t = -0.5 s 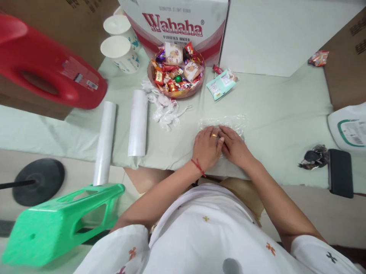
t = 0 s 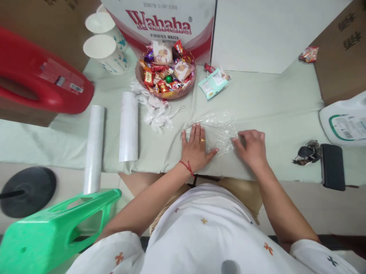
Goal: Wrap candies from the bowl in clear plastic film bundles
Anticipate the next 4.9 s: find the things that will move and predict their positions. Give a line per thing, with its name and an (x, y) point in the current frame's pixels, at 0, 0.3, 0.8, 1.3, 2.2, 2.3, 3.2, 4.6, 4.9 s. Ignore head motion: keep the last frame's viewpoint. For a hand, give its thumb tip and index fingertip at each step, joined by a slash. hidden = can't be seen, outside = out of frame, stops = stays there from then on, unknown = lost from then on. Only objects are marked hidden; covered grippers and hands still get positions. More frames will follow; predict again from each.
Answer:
right hand: (237, 139)/(238, 137) (241, 133)/(240, 137) (232, 138)/(237, 142) (240, 146)/(245, 149) (234, 117)/(234, 120) (234, 117)/(234, 119) (169, 77)/(173, 77) (178, 98)/(175, 93) (183, 100)/(181, 97)

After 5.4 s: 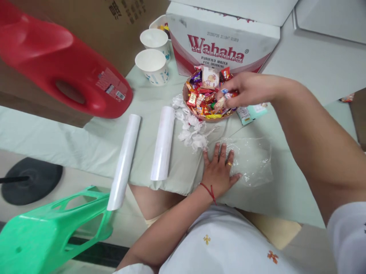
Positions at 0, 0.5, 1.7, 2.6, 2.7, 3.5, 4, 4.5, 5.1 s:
red and white wrapped candies: (224, 97) (241, 156) (243, 161) (243, 161) (243, 161) (242, 160) (243, 163) stops
right hand: (223, 102)/(224, 103) (250, 163)/(238, 160) (251, 163)/(246, 160) (249, 132)/(250, 133) (244, 139)/(245, 139) (246, 157)/(246, 153) (251, 148)/(250, 146) (255, 145)/(250, 143) (226, 104)/(230, 103)

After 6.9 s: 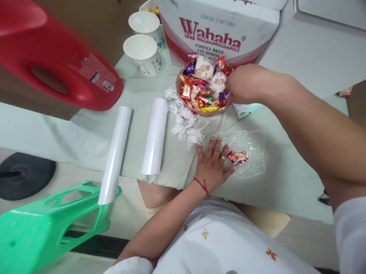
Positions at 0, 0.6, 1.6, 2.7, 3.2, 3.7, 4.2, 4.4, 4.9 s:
clear plastic film sheet: (241, 154) (241, 154) (241, 152) (244, 153) (242, 151) (241, 149) (238, 149) stops
purple and pink wrapped candies: (226, 95) (242, 153) (241, 153) (246, 160) (244, 158) (242, 156) (239, 156) (239, 155) (237, 153)
right hand: (225, 96)/(234, 100) (250, 151)/(247, 152) (256, 175)/(251, 173) (257, 167)/(249, 164) (251, 153)/(248, 154) (248, 151)/(247, 155) (248, 151)/(246, 153) (252, 151)/(250, 154) (261, 148)/(264, 151)

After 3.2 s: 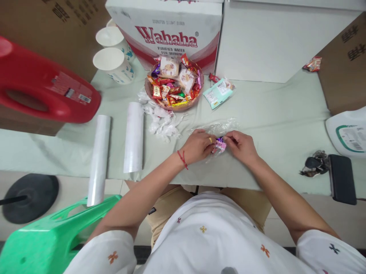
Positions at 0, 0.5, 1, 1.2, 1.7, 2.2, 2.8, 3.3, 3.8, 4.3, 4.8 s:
clear plastic film sheet: (217, 138) (217, 137) (215, 137) (217, 136) (218, 135) (215, 136) (212, 139) (214, 143) (218, 144) (219, 143) (221, 146)
left hand: (212, 146)/(217, 147) (209, 175)/(216, 155) (208, 141)/(211, 143) (207, 141)/(211, 141) (204, 141)/(207, 141) (205, 141)/(206, 142) (201, 139)/(198, 124) (200, 140)/(202, 141) (197, 151)/(204, 152) (200, 159)/(203, 160) (212, 163)/(219, 158)
right hand: (225, 138)/(224, 140) (225, 138)/(225, 141) (225, 138)/(225, 140) (229, 137)/(229, 140) (239, 133)/(243, 136) (226, 134)/(224, 134) (217, 132)/(214, 126) (221, 135)/(217, 136) (238, 149)/(228, 145) (212, 161)/(204, 157) (219, 164)/(216, 163)

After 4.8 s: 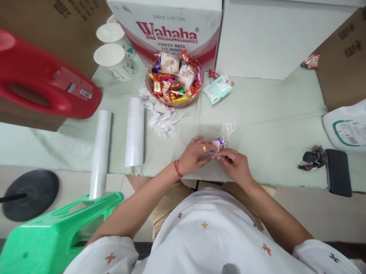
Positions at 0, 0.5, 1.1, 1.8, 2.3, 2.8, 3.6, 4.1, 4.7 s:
clear plastic film sheet: (221, 141) (219, 141) (217, 143) (219, 145) (220, 141) (220, 155) (216, 155) (221, 153) hidden
red and white wrapped candies: (218, 149) (219, 152) (218, 152) hidden hidden (220, 157) (217, 154) (222, 151) hidden
purple and pink wrapped candies: (219, 144) (217, 143) (217, 141) (221, 141) (221, 141) (217, 147) (211, 155) (217, 153) hidden
left hand: (212, 157)/(218, 153) (216, 148)/(215, 133) (217, 146)/(214, 141) (211, 155)/(223, 147) (220, 140)/(222, 139) (222, 147)/(218, 153) (225, 162)/(218, 151) (220, 154)/(219, 152) (208, 156)/(208, 155)
right hand: (218, 158)/(215, 158) (229, 136)/(231, 133) (220, 135)/(221, 137) (220, 155)/(214, 155) (224, 139)/(219, 136) (221, 149)/(217, 146) (223, 151)/(219, 145) (223, 159)/(223, 147) unknown

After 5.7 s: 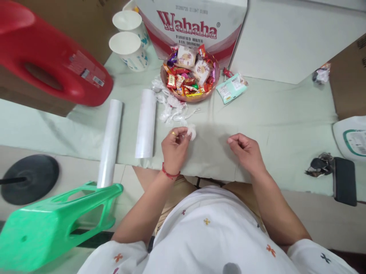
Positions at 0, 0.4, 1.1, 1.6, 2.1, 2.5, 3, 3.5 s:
crumpled plastic film piece: (190, 134) (204, 143) (208, 141) (217, 146) (222, 151) (218, 153) (223, 145) (228, 148)
left hand: (190, 133)/(189, 132) (204, 142)/(198, 144) (193, 134)/(185, 138) (209, 142)/(203, 148) (218, 143)/(215, 150) (214, 144)/(210, 152) (210, 145)/(214, 155) (223, 153)/(220, 157)
right hand: (228, 139)/(227, 145) (209, 143)/(210, 143) (240, 150)/(237, 156) (223, 142)/(220, 148) (234, 139)/(229, 145) (224, 147)/(221, 156) (231, 139)/(228, 145) (239, 140)/(236, 149)

